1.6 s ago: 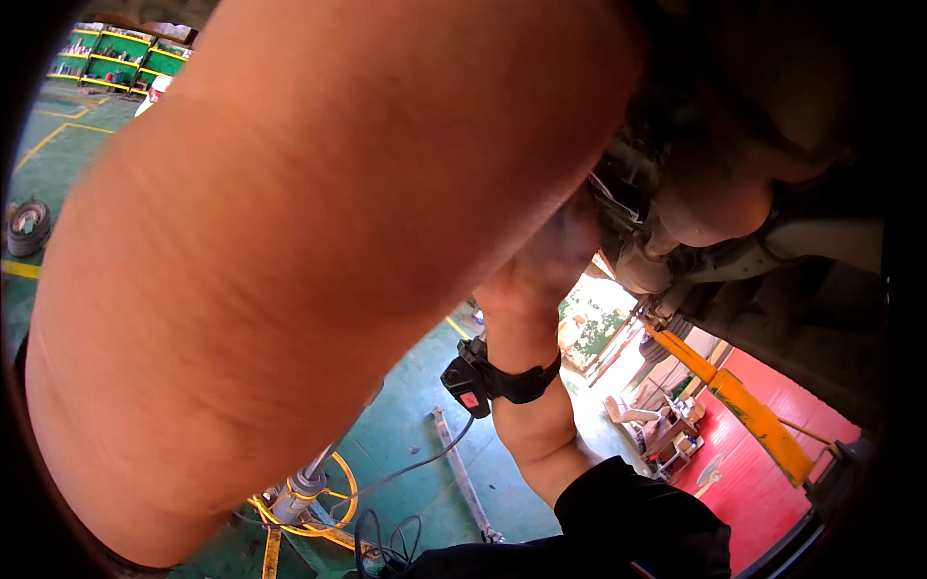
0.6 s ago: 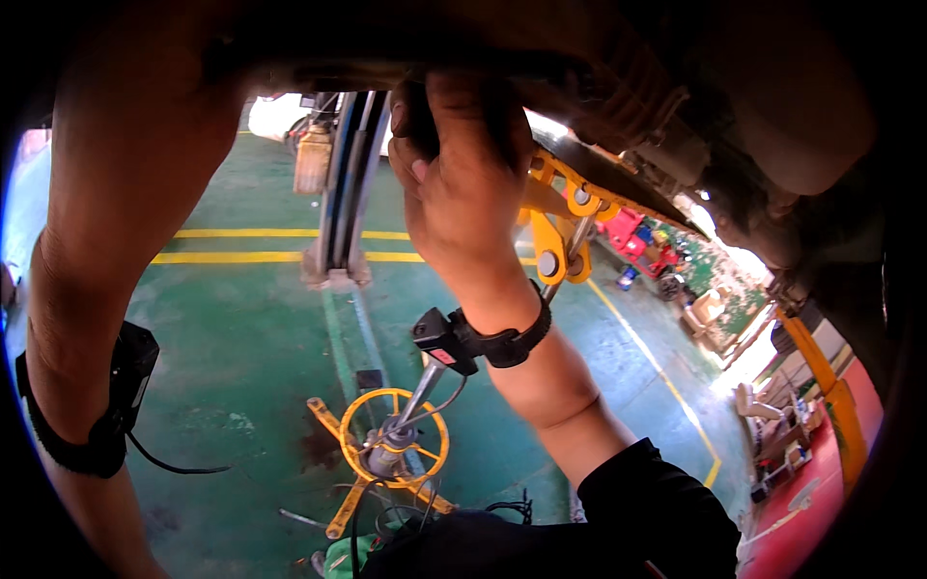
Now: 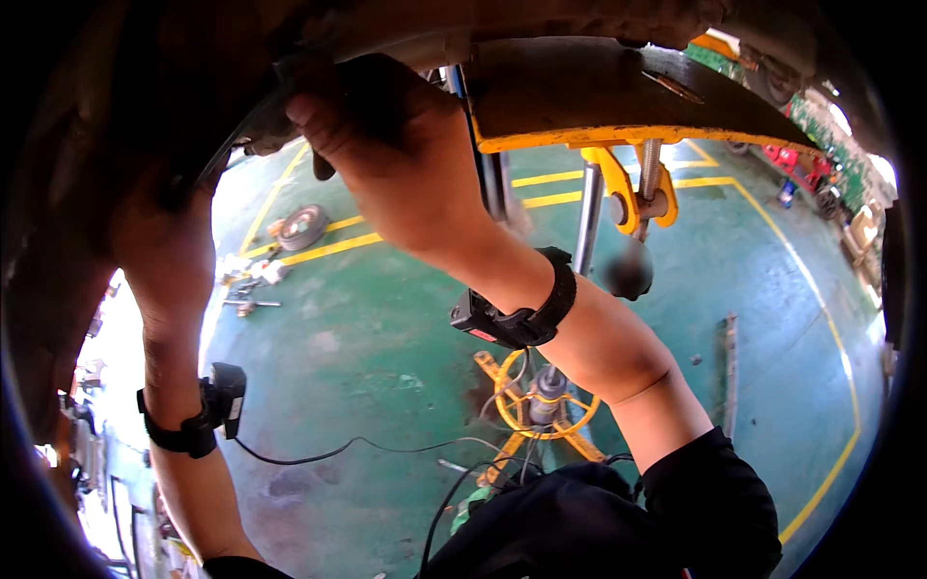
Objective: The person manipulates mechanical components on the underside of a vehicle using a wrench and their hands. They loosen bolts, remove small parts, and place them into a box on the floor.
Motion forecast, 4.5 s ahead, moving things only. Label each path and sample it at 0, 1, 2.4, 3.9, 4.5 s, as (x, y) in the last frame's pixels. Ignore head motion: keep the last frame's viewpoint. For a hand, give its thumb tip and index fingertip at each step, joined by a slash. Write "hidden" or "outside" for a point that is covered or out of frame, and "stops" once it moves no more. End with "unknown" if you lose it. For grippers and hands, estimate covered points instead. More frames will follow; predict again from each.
metal double-ended ring wrench: hidden (154, 334) (248, 390) (224, 213) (222, 200)
left hand: (209, 162)/(192, 131) (186, 274)/(182, 237) (235, 324)/(233, 290) (212, 147)/(241, 159) (227, 127)/(243, 127)
right hand: (303, 114)/(316, 115) (303, 102)/(318, 100) (319, 152)/(340, 104) (343, 85)/(365, 110) (345, 100)/(365, 113)

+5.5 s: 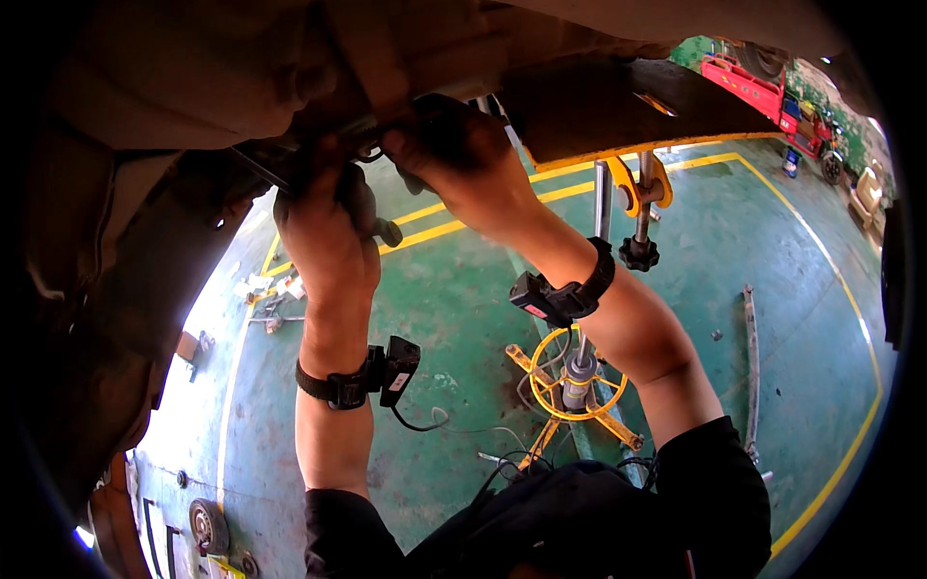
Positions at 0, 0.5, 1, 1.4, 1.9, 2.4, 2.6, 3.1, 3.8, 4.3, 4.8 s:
left hand: (327, 145)/(339, 154) (325, 138)/(336, 155) (328, 140)/(338, 158) (325, 141)/(336, 161) (336, 140)/(345, 160) (344, 136)/(350, 161) (337, 135)/(352, 162) (337, 130)/(353, 151) (336, 130)/(349, 147) (337, 136)/(346, 153) (341, 137)/(348, 149)
right hand: (389, 142)/(398, 139) (481, 224)/(474, 216) (468, 106)/(444, 88) (479, 98)/(467, 85) (467, 98)/(456, 101) (478, 106)/(465, 108) (469, 98)/(455, 102) (471, 96)/(457, 90) (465, 93)/(456, 97) (479, 102)/(465, 103) (485, 108)/(464, 99)

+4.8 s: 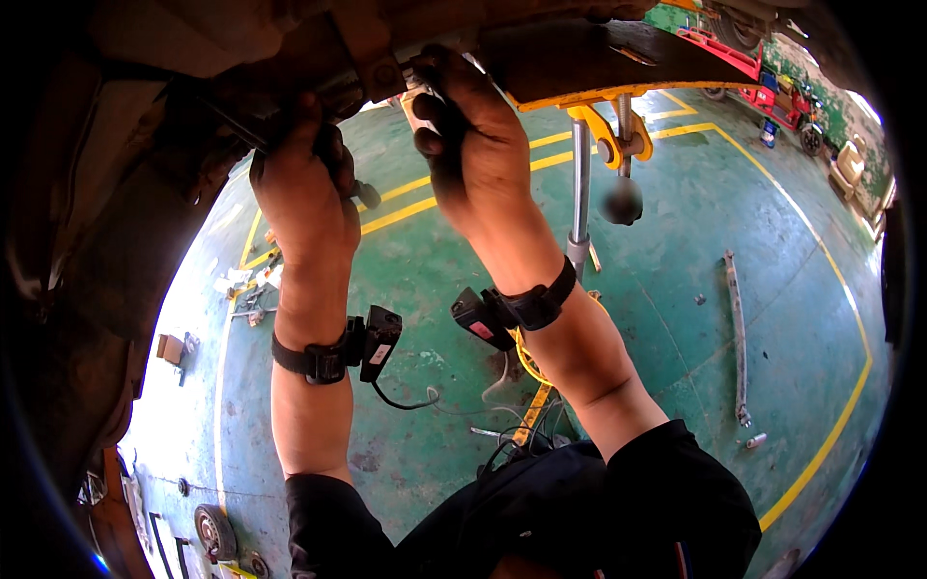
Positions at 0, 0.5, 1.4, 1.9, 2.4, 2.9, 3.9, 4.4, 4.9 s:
metal double-ended ring wrench: (293, 158) (292, 163) (290, 162) (294, 162) (298, 159) (295, 163) (292, 167) (292, 165) (297, 182)
left hand: (312, 102)/(319, 115) (309, 100)/(320, 121) (303, 102)/(320, 119) (307, 103)/(322, 121) (315, 102)/(324, 118) (305, 101)/(319, 119) (304, 104)/(317, 126) (301, 103)/(313, 131) (286, 126)/(297, 142)
right hand: (458, 64)/(436, 57) (436, 56)/(427, 56) (437, 52)/(432, 61) (439, 57)/(437, 58) (443, 52)/(436, 55) (429, 62)/(422, 61) (423, 56)/(403, 57) (430, 57)/(423, 64) (394, 91)/(392, 65)

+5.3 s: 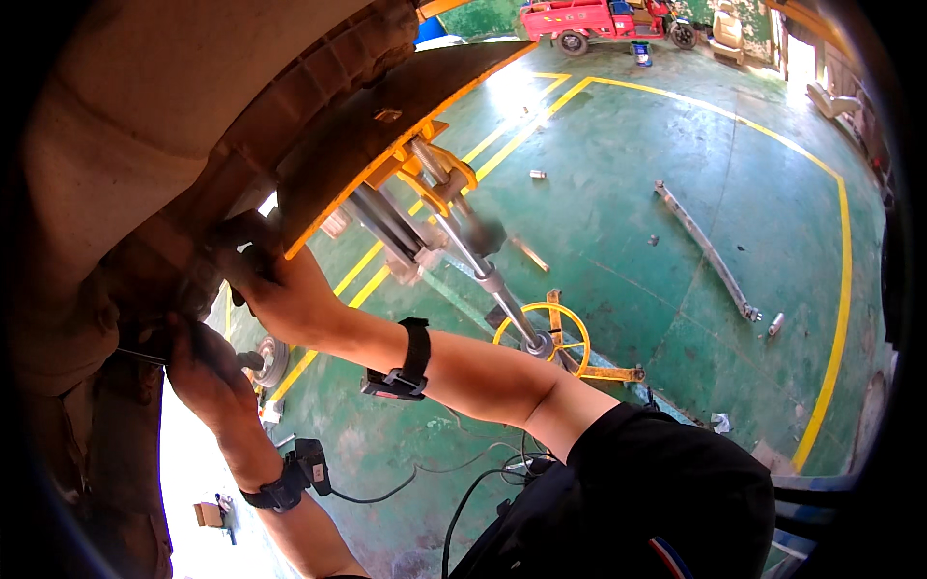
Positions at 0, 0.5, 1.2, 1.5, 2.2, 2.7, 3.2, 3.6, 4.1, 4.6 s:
metal double-ended ring wrench: (191, 363) (193, 360) (199, 355) (192, 352) (202, 349) (198, 351) (195, 353) (196, 351) (196, 349) (197, 343)
left hand: (176, 316)/(187, 323) (175, 312)/(189, 323) (180, 317)/(196, 330) (177, 304)/(195, 316) (180, 307)/(198, 312) (182, 324)/(198, 334) (180, 304)/(195, 317) (183, 304)/(198, 315) (178, 302)/(198, 310) (186, 300)/(201, 303)
right hand: (219, 256)/(224, 252) (232, 246)/(231, 235) (222, 239)/(231, 241) (214, 226)/(218, 233) (229, 232)/(231, 234) (224, 232)/(226, 235) (229, 228)/(232, 239) (227, 237)/(232, 244) (224, 231)/(226, 230) (227, 222)/(229, 232)

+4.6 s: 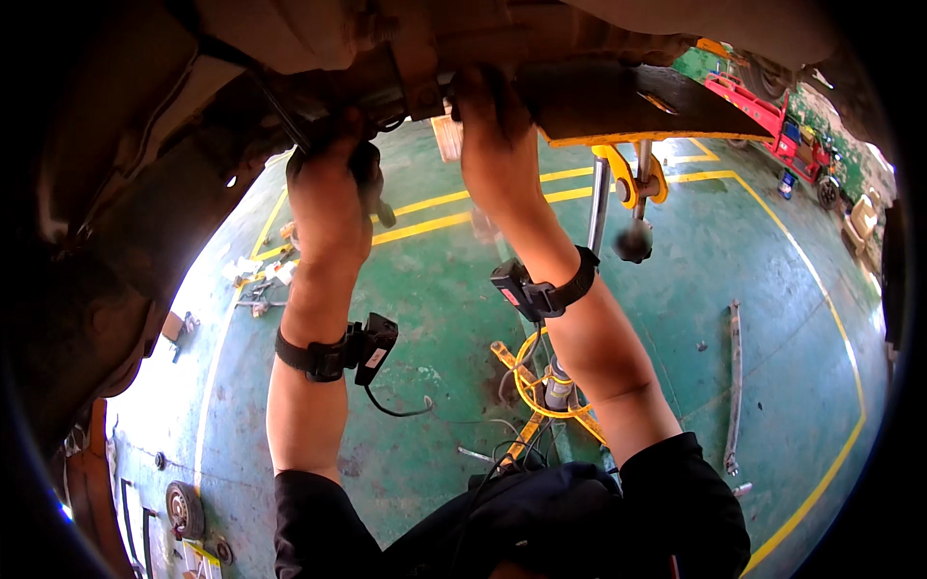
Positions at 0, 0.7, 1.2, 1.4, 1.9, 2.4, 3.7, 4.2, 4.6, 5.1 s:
right hand: (462, 76)/(446, 86) (449, 80)/(439, 87) (462, 81)/(445, 85) (452, 83)/(444, 81) (462, 74)/(447, 77) (450, 81)/(442, 88) (428, 95)/(423, 89) (433, 93)/(433, 87) (448, 92)/(440, 86) (439, 88)/(435, 85)

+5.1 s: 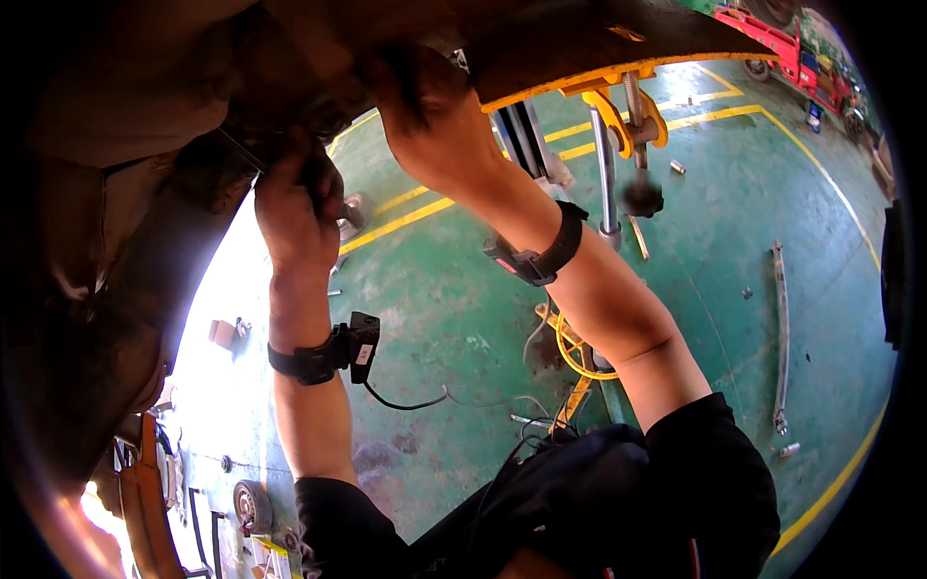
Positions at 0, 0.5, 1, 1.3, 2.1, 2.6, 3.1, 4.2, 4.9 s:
metal double-ended ring wrench: (285, 184) (290, 178) hidden hidden (483, 437) (464, 447) (486, 442) (458, 406) (447, 418)
left hand: (295, 129)/(311, 144) (304, 127)/(314, 147) (298, 124)/(314, 142) (294, 131)/(298, 145) (496, 425)/(506, 438) (474, 434)/(484, 449) (496, 434)/(510, 447) (463, 392)/(483, 405) (449, 403)/(466, 415)
right hand: (379, 76)/(374, 74) (379, 65)/(380, 63) (383, 49)/(376, 53) (370, 47)/(372, 44) (593, 390)/(587, 420) (620, 396)/(619, 423) (578, 392)/(577, 417) (621, 398)/(608, 422) (543, 313)/(532, 340)

